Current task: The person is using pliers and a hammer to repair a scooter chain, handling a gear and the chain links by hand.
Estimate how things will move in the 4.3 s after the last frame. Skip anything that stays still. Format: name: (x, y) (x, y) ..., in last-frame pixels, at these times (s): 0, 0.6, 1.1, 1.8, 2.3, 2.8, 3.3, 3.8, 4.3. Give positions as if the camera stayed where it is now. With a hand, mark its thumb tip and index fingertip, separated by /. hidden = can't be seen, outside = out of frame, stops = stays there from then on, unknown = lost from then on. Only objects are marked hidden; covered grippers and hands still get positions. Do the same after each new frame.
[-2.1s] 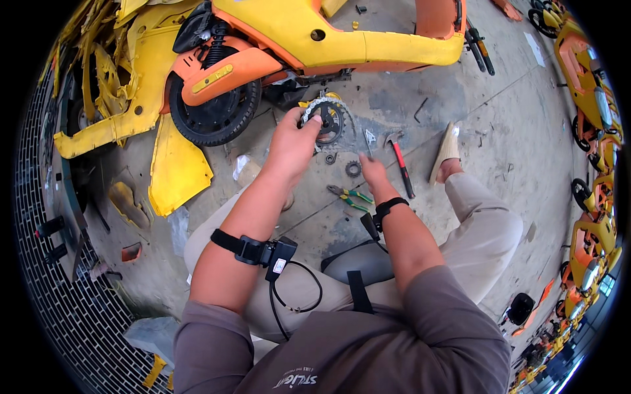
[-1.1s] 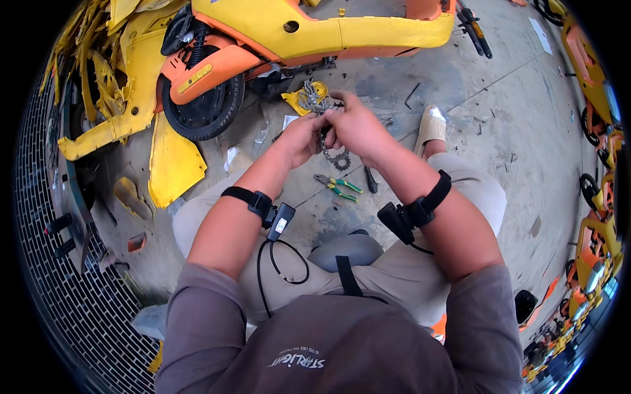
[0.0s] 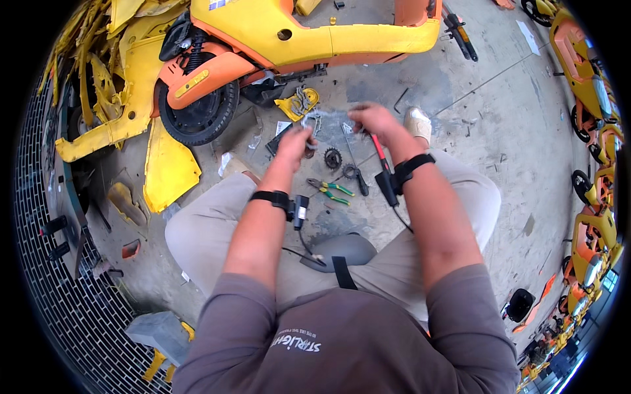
silver roller chain: (325, 115) (271, 74) (236, 74) (244, 69) (287, 75) (251, 86) (219, 99) (230, 91) (239, 73)
green and yellow pliers: (329, 189) (329, 189) (329, 189) (329, 189) (329, 189) (329, 189) (328, 192) (328, 192) (347, 69)
left hand: (307, 128)/(310, 132) (214, 55)/(254, 44) (176, 54)/(228, 10) (189, 46)/(240, 6) (209, 43)/(257, 23) (230, 74)/(237, 69) (153, 96)/(196, 68) (159, 91)/(201, 58) (181, 68)/(221, 35)
right hand: (348, 117)/(348, 115) (338, 109)/(320, 90) (310, 114)/(288, 104) (318, 63)/(291, 69) (338, 65)/(322, 69) (330, 181)/(335, 173) (337, 201)/(341, 193) (333, 201)/(338, 196) (325, 105)/(331, 88)

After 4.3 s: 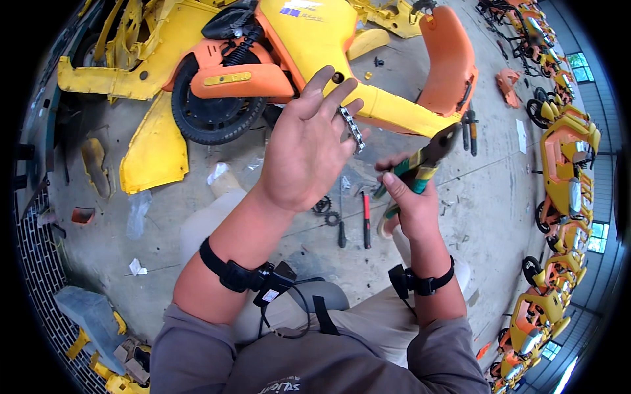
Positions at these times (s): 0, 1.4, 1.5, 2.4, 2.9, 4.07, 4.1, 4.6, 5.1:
silver roller chain: (352, 129) (386, 159) (390, 161) (371, 146) (373, 148) (388, 150) (389, 150) (388, 157) (388, 157)
green and yellow pliers: (422, 165) (458, 134) (466, 135) (449, 141) (434, 156) (443, 159) (443, 159) (439, 157) (437, 157)
left hand: (306, 88)/(338, 72) (387, 171)/(390, 156) (386, 172)/(392, 156) (367, 156)/(378, 142) (372, 156)/(381, 144) (360, 155)/(394, 147) (361, 156)/(395, 147) (372, 155)/(391, 146) (371, 156)/(390, 147)
right hand: (381, 179)/(389, 164) (419, 167)/(410, 145) (421, 168)/(414, 144) (408, 169)/(416, 146) (413, 182)/(418, 143) (432, 173)/(445, 141) (432, 173)/(445, 141) (433, 174)/(440, 139) (431, 172)/(438, 142)

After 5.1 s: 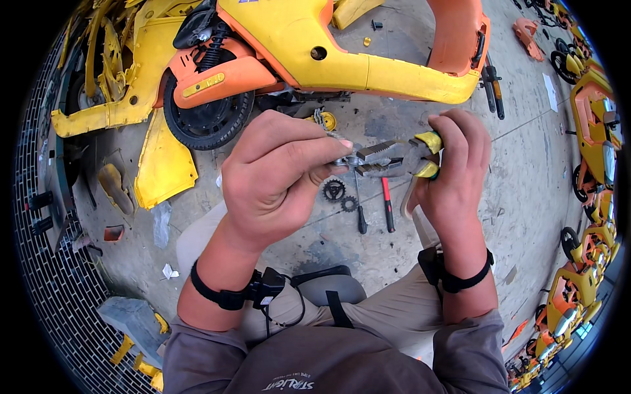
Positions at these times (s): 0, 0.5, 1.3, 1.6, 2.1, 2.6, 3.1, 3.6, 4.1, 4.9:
green and yellow pliers: (406, 158) (400, 161) (403, 161) (402, 159) (409, 159) (408, 157) (405, 156) (401, 154) (397, 159) (392, 160)
left hand: (325, 158)/(341, 146) (320, 161)/(340, 149) (321, 169)/(339, 153) (320, 167)/(337, 152) (318, 170)/(338, 151) (334, 166)/(343, 149) (333, 167)/(343, 148) (340, 165)/(343, 147) stops
right hand: (433, 156)/(432, 118) (430, 158)/(428, 124) (429, 158)/(426, 122) (432, 154)/(426, 104) (432, 162)/(423, 112) (434, 153)/(436, 100) (432, 158)/(429, 106) (423, 160)/(421, 109) (416, 162)/(413, 122) (407, 171)/(405, 131)

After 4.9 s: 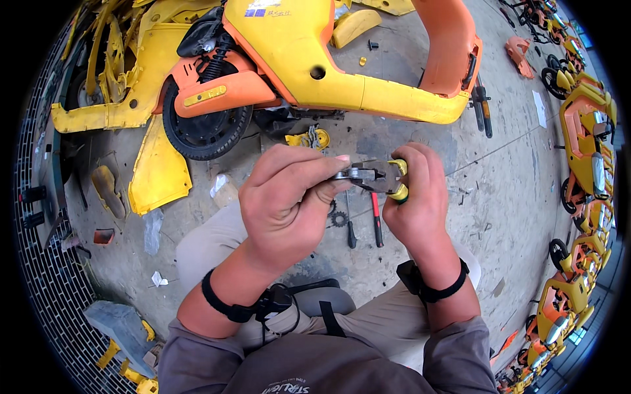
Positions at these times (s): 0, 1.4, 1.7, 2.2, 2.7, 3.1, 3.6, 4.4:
silver roller chain: (350, 173) (325, 148) (323, 154) (350, 175) (352, 172) (353, 174) (343, 164) (319, 141)
green and yellow pliers: (385, 177) (379, 169) (366, 174) (418, 155) (418, 154) (415, 159) (387, 149) (354, 158)
left hand: (342, 182)/(343, 161) (328, 152)/(332, 156) (324, 149)/(336, 163) (352, 187)/(356, 163) (350, 189)/(351, 160) (350, 189)/(350, 163) (342, 168)/(332, 166) (321, 138)/(318, 145)
right hand: (398, 188)/(397, 151) (371, 192)/(370, 166) (363, 201)/(364, 174) (368, 180)/(381, 137) (370, 182)/(381, 142) (364, 183)/(375, 143) (367, 171)/(368, 146) (368, 196)/(360, 168)

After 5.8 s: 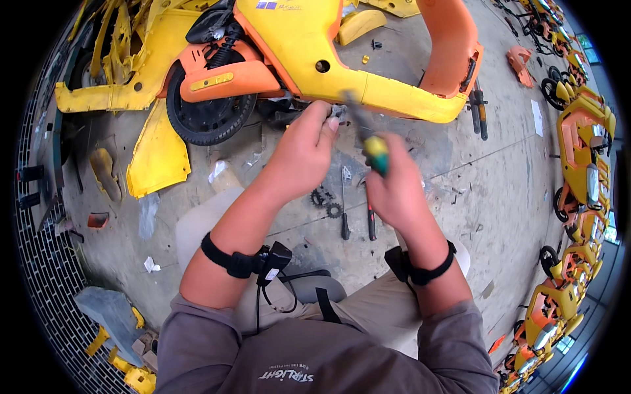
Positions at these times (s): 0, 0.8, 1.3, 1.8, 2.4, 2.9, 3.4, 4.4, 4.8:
silver roller chain: (333, 118) (306, 159) (318, 167) (327, 170) (327, 174) (327, 172) (330, 170) stops
green and yellow pliers: (369, 136) (331, 169) (329, 164) (336, 176) stops
red-handled claw hammer: (372, 219) (372, 219) (372, 219) (370, 201) (365, 167) (348, 154) stops
left hand: (328, 121)/(329, 116) (306, 147)/(304, 153) (321, 155)/(320, 160) (327, 152)/(326, 156) (325, 153)/(323, 152) stops
right hand: (380, 174)/(376, 145) (328, 184)/(339, 177) (328, 176)/(342, 169) (364, 203)/(374, 201) (360, 169)/(361, 171) (348, 158)/(349, 160) (342, 161)/(344, 164) stops

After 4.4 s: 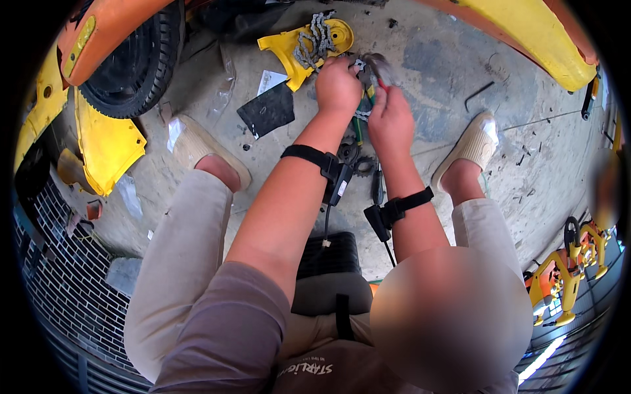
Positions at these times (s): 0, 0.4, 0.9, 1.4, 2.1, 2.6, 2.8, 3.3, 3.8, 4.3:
silver roller chain: (360, 94) (360, 93) (361, 94) (358, 95) (359, 97) (412, 100) (527, 344) hidden hidden hidden
red-handled claw hammer: (382, 84) (389, 86) (390, 87) (381, 83) (383, 81) (448, 132) (559, 358) hidden hidden hidden
left hand: (353, 69)/(349, 64) (353, 69)/(351, 64) (353, 68)/(350, 63) (353, 67)/(351, 63) (353, 70)/(349, 64) (404, 109)/(403, 92) (489, 340)/outside unknown
right hand: (380, 89)/(384, 91) (381, 89)/(384, 88) (381, 90)/(384, 90) (382, 89)/(385, 93) (383, 88)/(385, 90) (445, 99)/(439, 92) (563, 328)/(576, 288) unknown

